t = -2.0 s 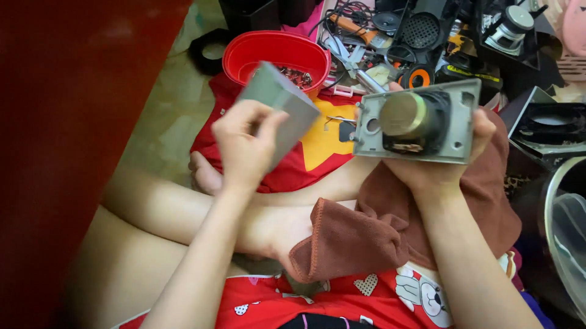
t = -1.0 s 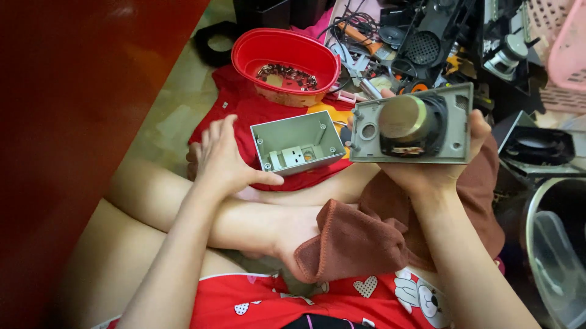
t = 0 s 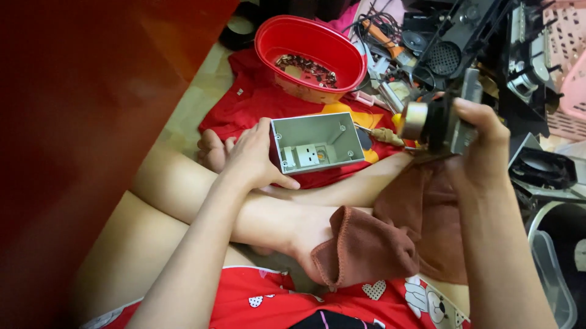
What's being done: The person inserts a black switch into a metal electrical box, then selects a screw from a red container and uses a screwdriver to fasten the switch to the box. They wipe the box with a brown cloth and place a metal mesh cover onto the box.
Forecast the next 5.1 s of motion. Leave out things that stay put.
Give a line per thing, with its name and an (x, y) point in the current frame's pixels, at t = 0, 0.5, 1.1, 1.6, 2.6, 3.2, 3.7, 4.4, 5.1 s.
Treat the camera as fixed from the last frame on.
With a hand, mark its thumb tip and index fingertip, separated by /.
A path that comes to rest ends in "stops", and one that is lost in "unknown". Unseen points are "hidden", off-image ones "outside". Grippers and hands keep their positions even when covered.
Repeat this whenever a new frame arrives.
mesh cover with speaker driver: (451, 119) (379, 130) (314, 136) (315, 138) (316, 138) (319, 138) stops
left hand: (292, 191)/(270, 134) (291, 189)/(271, 132) (293, 188)/(271, 132) (292, 188)/(272, 133) (291, 187)/(272, 132) (304, 187)/(274, 121) (292, 178)/(278, 118) (324, 182)/(304, 113) (336, 167)/(337, 109)
right hand: (468, 109)/(443, 96) (351, 134)/(383, 93) (268, 143)/(323, 101) (269, 140)/(326, 102) (268, 140)/(327, 103) (271, 142)/(324, 108) (333, 110)/(353, 111) (339, 109)/(337, 104) (357, 114)/(354, 103)

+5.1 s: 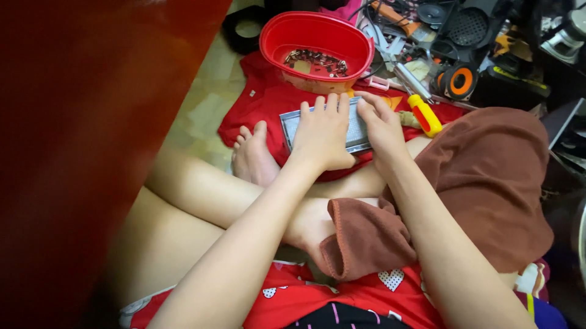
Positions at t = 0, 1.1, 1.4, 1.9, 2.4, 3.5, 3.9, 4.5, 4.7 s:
gray box housing: (325, 132) (323, 131) (326, 129) (322, 145) (349, 121) (319, 148) (307, 117) stops
mesh cover with speaker driver: (326, 126) (323, 128) (328, 125) (322, 141) (339, 147) (337, 187) (311, 153) (304, 153) (304, 154)
left hand: (344, 156)/(340, 97) (350, 156)/(344, 96) (339, 151)/(339, 95) (329, 168)/(339, 103) (292, 138)/(287, 136) (278, 109)/(307, 122) (264, 95)/(269, 108) (264, 100)/(244, 125) (264, 100)/(252, 117)
right hand: (359, 99)/(356, 88) (360, 71)/(360, 110) (389, 83)/(380, 105) (340, 129)/(348, 117) (342, 147)/(364, 86) (352, 191)/(309, 120) (364, 143)/(334, 90) (358, 143)/(331, 89) (352, 147)/(330, 90)

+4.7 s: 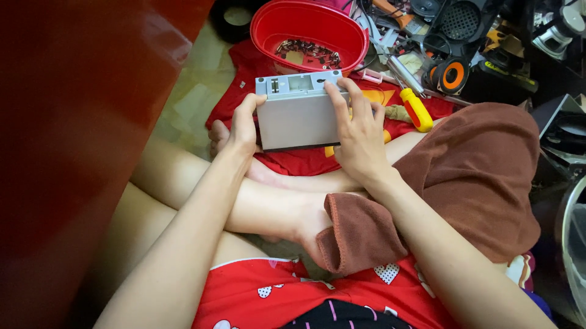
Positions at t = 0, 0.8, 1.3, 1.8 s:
gray box housing: (299, 111) (303, 113) (305, 115) (308, 121)
left hand: (259, 93)/(247, 110) (280, 94)/(273, 112) (279, 105)/(274, 131) (278, 137)/(268, 118)
right hand: (348, 141)/(327, 82) (328, 148)/(329, 84) (326, 145)/(331, 92) (324, 140)/(335, 104)

